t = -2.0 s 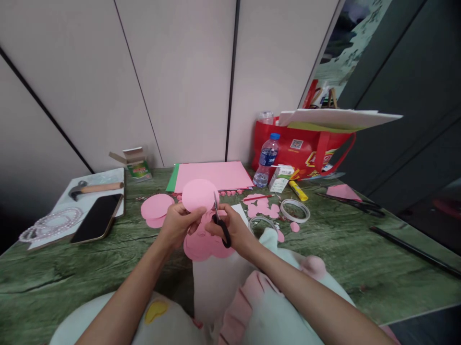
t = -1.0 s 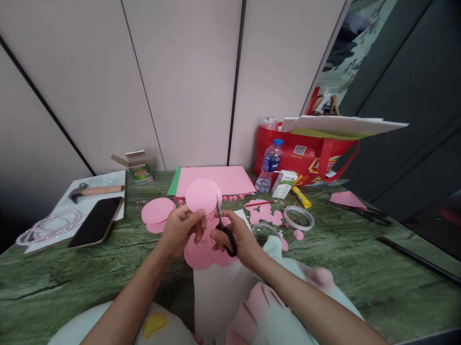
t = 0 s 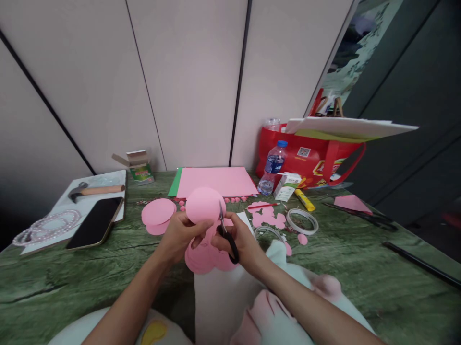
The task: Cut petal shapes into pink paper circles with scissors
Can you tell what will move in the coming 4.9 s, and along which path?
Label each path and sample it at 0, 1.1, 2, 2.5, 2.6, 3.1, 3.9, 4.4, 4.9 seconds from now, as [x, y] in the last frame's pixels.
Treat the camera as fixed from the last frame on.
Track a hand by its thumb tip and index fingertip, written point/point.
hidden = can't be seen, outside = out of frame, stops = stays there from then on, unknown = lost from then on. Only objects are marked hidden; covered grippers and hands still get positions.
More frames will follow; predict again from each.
left hand: [211, 221]/[203, 235] [209, 219]/[200, 229] [211, 222]/[203, 233] [211, 223]/[201, 232] [209, 222]/[201, 231] [207, 215]/[203, 225] [213, 223]/[206, 235] [212, 221]/[202, 235] [209, 219]/[199, 233]

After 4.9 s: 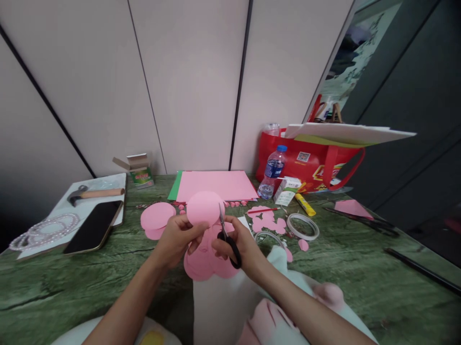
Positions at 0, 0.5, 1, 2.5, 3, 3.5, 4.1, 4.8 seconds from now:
left hand: [209, 225]/[199, 238] [209, 220]/[208, 232] [213, 227]/[205, 243] [205, 218]/[200, 229] [211, 224]/[202, 238] [212, 226]/[202, 240] [208, 223]/[198, 234] [212, 224]/[202, 239]

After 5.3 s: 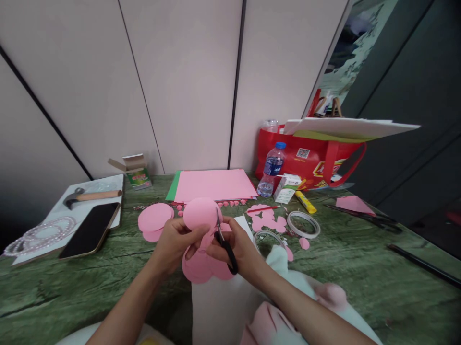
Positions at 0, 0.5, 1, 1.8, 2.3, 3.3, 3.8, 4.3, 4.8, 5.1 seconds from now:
left hand: [209, 230]/[198, 243] [206, 224]/[196, 236] [204, 222]/[201, 229] [208, 228]/[206, 235] [207, 227]/[204, 232] [208, 224]/[203, 238] [211, 228]/[207, 241] [210, 227]/[205, 241] [207, 227]/[201, 237] [206, 226]/[198, 236]

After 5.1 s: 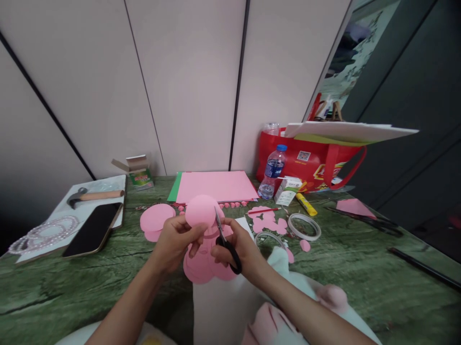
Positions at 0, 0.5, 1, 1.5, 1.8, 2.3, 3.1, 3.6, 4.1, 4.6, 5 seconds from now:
left hand: [209, 226]/[200, 236] [207, 222]/[207, 230] [211, 228]/[208, 239] [210, 228]/[205, 238] [209, 228]/[204, 236] [207, 226]/[203, 232] [212, 231]/[205, 243] [208, 227]/[201, 239] [208, 226]/[200, 237] [203, 221]/[195, 232] [200, 218]/[196, 230]

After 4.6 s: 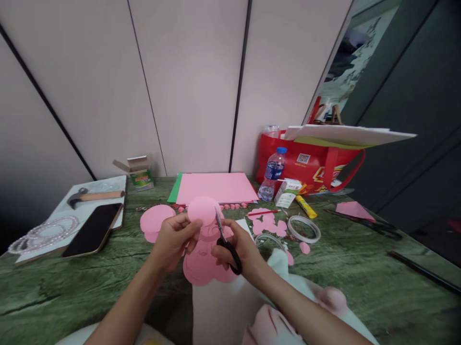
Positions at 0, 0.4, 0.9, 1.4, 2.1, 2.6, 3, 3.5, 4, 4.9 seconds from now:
pink paper circle: [203, 211] [204, 208] [197, 217] [202, 216] [201, 215] [203, 212] [203, 210] [203, 221] [204, 217] [205, 217]
left hand: [203, 221]/[196, 233] [201, 218]/[197, 230] [209, 224]/[211, 240] [212, 229]/[211, 242] [209, 227]/[209, 241] [205, 221]/[207, 235] [206, 222]/[214, 229] [211, 231]/[208, 246] stops
right hand: [209, 251]/[216, 227] [209, 250]/[215, 227] [206, 258]/[211, 231] [207, 259]/[214, 228] [206, 257]/[214, 228] [209, 254]/[214, 229] [207, 253]/[213, 229] [206, 260]/[213, 232] [209, 258]/[214, 239] [209, 257]/[214, 241]

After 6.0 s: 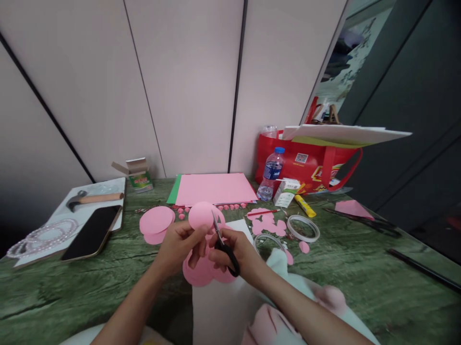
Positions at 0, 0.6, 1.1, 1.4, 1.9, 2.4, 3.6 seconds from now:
left hand: [208, 227]/[210, 239] [208, 232]/[202, 250] [204, 227]/[202, 242] [205, 224]/[204, 241] [210, 233]/[201, 254] [206, 228]/[199, 247] [205, 224]/[209, 232]

